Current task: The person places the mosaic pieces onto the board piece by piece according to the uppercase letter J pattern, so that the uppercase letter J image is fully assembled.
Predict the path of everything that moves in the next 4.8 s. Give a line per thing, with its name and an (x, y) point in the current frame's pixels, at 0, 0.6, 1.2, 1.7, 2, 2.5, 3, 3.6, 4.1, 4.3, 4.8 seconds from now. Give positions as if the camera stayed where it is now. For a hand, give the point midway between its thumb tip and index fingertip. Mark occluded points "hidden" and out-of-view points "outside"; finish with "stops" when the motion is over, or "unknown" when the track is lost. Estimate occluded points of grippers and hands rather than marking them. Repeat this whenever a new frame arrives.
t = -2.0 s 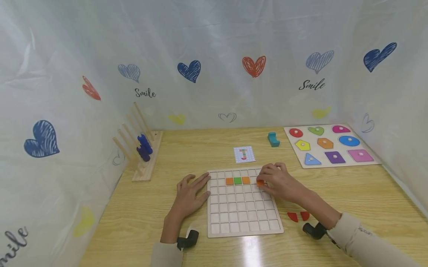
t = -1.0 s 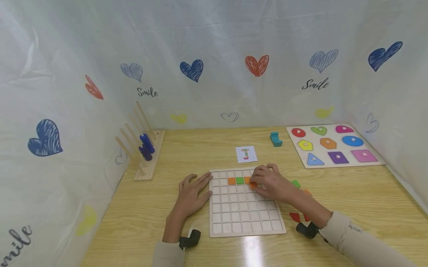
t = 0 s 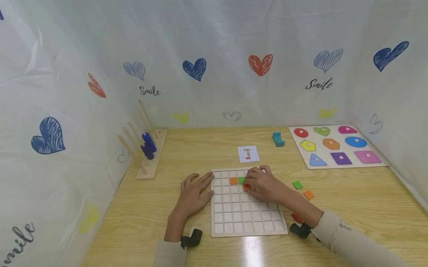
right hand: (244, 190) (240, 192) (244, 192) (258, 191) (266, 191) (276, 191) (284, 191) (290, 190) (294, 190) (296, 189) (297, 188)

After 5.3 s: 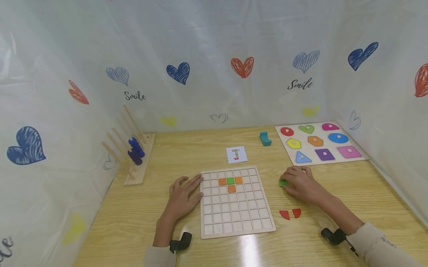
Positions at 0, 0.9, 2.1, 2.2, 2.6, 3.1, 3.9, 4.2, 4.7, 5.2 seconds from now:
green square tile: (283, 183) (273, 186) (258, 189) (257, 189) (253, 191) (247, 194) (240, 195) (238, 196) (235, 197) (233, 198)
right hand: (282, 186) (273, 188) (256, 192) (255, 192) (251, 194) (245, 197) (238, 199) (235, 199) (233, 200) (230, 201)

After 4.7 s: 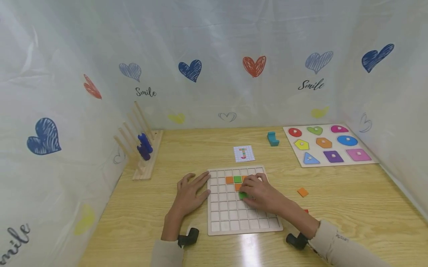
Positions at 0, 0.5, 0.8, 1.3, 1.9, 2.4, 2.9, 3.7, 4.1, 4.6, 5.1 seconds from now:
right hand: (240, 199) (238, 199) (238, 200) (246, 197) (263, 196) (272, 195) (282, 194) (294, 195) (300, 196) stops

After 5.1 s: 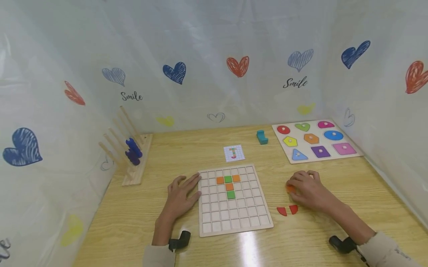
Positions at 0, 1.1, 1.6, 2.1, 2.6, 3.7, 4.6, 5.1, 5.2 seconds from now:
orange square tile: (290, 188) (277, 190) (272, 192) (267, 193) (262, 194) (252, 197) (245, 200) (241, 201) (240, 201)
right hand: (289, 193) (275, 193) (270, 195) (265, 197) (260, 197) (249, 200) (242, 203) (238, 204) (237, 204)

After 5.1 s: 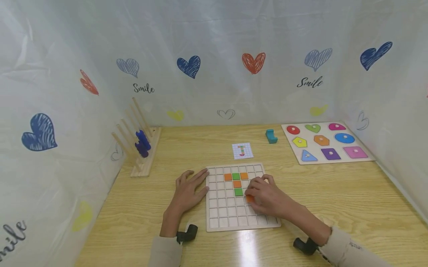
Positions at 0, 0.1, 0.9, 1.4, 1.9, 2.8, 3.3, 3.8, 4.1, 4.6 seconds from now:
orange square tile: (249, 199) (248, 199) (242, 200) stops
right hand: (247, 202) (246, 202) (239, 203) (236, 204) (238, 204) (257, 204) (267, 204) (275, 207) (279, 210) (287, 211)

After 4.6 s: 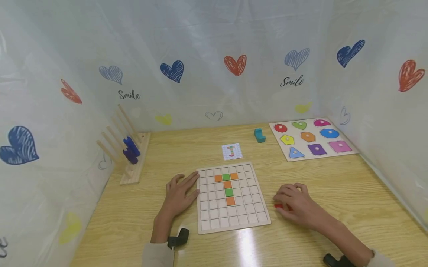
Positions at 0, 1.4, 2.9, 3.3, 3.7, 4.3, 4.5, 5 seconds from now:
red quarter-circle tile: hidden (291, 205) (276, 202) (270, 202) (264, 203) (257, 205) (254, 206) (249, 208)
right hand: (275, 208) (289, 211) (274, 206) (267, 207) (264, 207) (255, 209) (252, 210) (246, 212)

